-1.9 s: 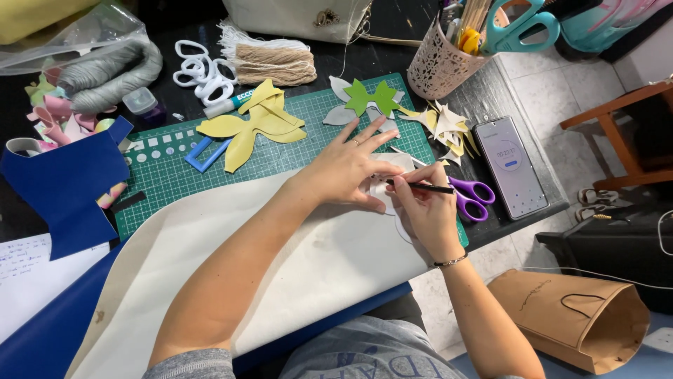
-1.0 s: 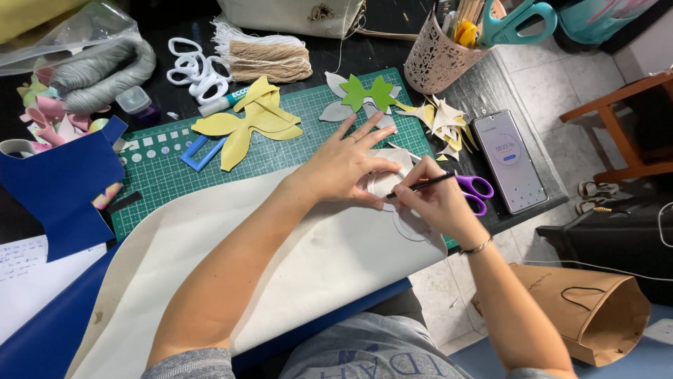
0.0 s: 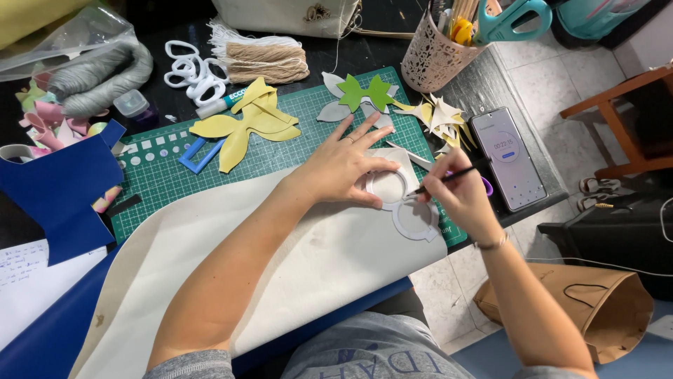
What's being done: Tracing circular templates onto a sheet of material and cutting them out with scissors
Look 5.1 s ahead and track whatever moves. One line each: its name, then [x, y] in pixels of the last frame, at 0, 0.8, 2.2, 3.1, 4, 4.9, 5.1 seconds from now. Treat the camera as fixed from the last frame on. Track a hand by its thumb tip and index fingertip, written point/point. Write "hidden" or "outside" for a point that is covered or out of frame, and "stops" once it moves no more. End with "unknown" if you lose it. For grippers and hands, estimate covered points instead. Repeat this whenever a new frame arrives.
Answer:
black pencil: [447, 178] [439, 219] [453, 202] [485, 189] [438, 192] stops
white double-ring plastic template: [401, 203] hidden [400, 203] [388, 211] [360, 220] stops
right hand: [424, 179]/[434, 177] [417, 207]/[430, 213] [432, 213]/[442, 208] [462, 188]/[469, 180] [410, 194]/[423, 191] [414, 192]/[427, 190] [415, 189]/[428, 187]

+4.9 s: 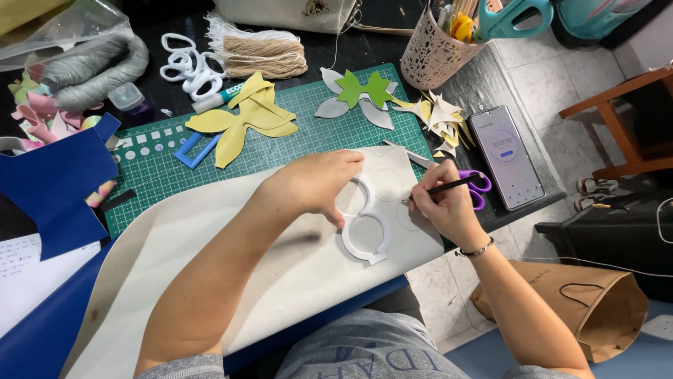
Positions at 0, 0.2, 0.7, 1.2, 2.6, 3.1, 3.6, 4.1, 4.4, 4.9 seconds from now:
black pencil: [442, 188] [442, 186] [440, 188] [442, 189] [414, 162] [413, 162] [467, 176] [465, 219] stops
right hand: [414, 188]/[427, 186] [415, 185]/[428, 184] [413, 187]/[426, 185] [416, 188]/[429, 187] [393, 158]/[405, 158] [394, 159]/[405, 159] [431, 175]/[447, 168] [433, 218]/[449, 218] [428, 220]/[443, 220] [432, 214]/[447, 217]

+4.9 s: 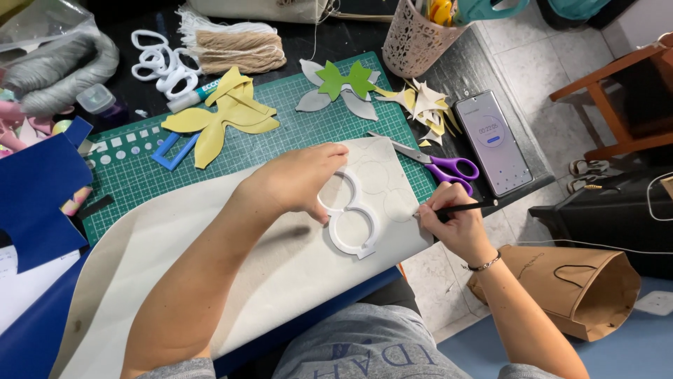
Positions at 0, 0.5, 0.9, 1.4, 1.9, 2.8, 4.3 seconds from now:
black pencil: [455, 208] [446, 238] [394, 226] [440, 238] [394, 225] [390, 224] [415, 236]
white double-ring plastic template: [346, 210] [343, 212] [358, 203] [394, 216] [348, 219] [342, 217] [350, 225]
left hand: [321, 227]/[343, 161] [310, 231]/[342, 160] [305, 227]/[310, 158] [316, 237]/[299, 169] [328, 233]/[318, 182] [327, 237]/[315, 182] [328, 236]/[321, 191]
right hand: [420, 206]/[436, 208] [421, 204]/[405, 203] [351, 235]/[377, 180] [395, 248]/[433, 187] [363, 254]/[372, 183] [355, 254]/[368, 179] [376, 268]/[400, 187]

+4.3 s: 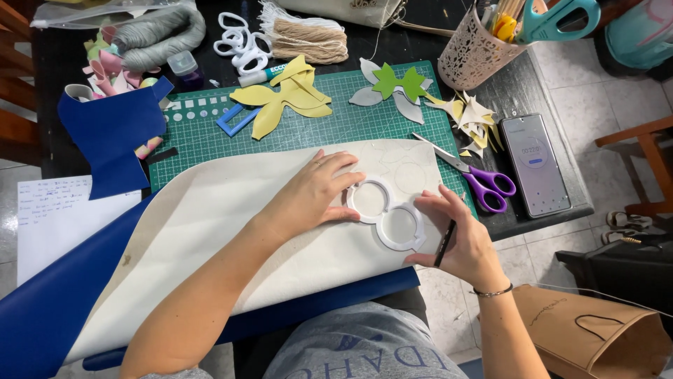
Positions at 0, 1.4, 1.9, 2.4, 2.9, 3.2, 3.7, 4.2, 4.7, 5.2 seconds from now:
black pencil: [448, 234] [440, 229] [440, 228] [439, 228] [446, 188] [400, 174] [390, 181] [389, 184] [405, 218] [413, 220]
right hand: [402, 259]/[441, 184] [401, 246]/[425, 180] [402, 246]/[425, 180] [403, 247]/[421, 183] [424, 178]/[416, 184] [376, 181]/[391, 173] [368, 180]/[382, 178] [370, 186]/[386, 183] [389, 204]/[399, 213] [391, 207]/[405, 214]

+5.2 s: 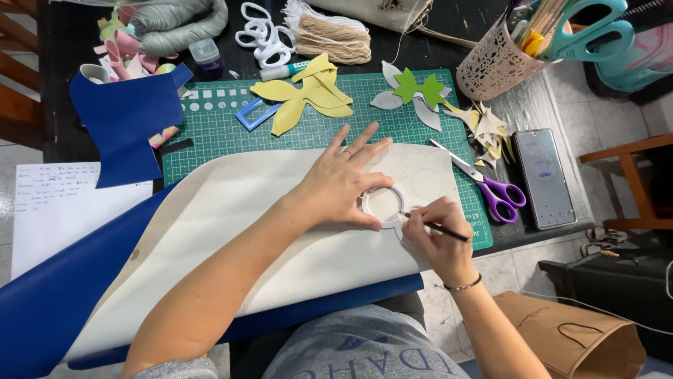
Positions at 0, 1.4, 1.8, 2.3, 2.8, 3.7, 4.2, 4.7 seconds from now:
black pencil: [433, 226] [465, 233] [466, 236] [422, 204] [407, 204] [418, 181] [437, 180] [445, 227]
right hand: [411, 212]/[425, 220] [446, 222]/[458, 229] [446, 224]/[461, 231] [394, 196]/[414, 197] [380, 195]/[397, 199] [399, 198]/[406, 192] [413, 190]/[425, 183] [420, 214]/[435, 218]

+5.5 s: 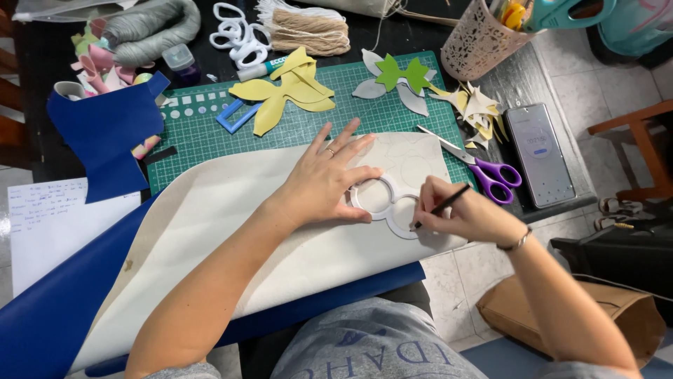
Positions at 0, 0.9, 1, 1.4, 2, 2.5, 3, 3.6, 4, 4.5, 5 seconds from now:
black pencil: [442, 206] [454, 181] [460, 179] [452, 164] [397, 168] [394, 174] [395, 174] [394, 173] [421, 170] [431, 196] [433, 198]
white double-ring plastic template: [389, 206] [392, 209] [391, 209] [338, 201] [329, 211] stops
left hand: [369, 223]/[376, 176] [370, 226]/[380, 176] [368, 232]/[379, 178] [305, 217]/[331, 167] [321, 246]/[348, 200] [321, 246]/[348, 197] [323, 242]/[348, 198] stops
right hand: [418, 218]/[432, 211] [430, 196]/[439, 190] [434, 187]/[444, 181] [432, 170]/[434, 161] [368, 178]/[380, 172] [363, 182]/[377, 177] [367, 182]/[380, 177] [364, 179]/[380, 175] [390, 174]/[403, 171] [400, 198]/[414, 197] [403, 201]/[417, 198]

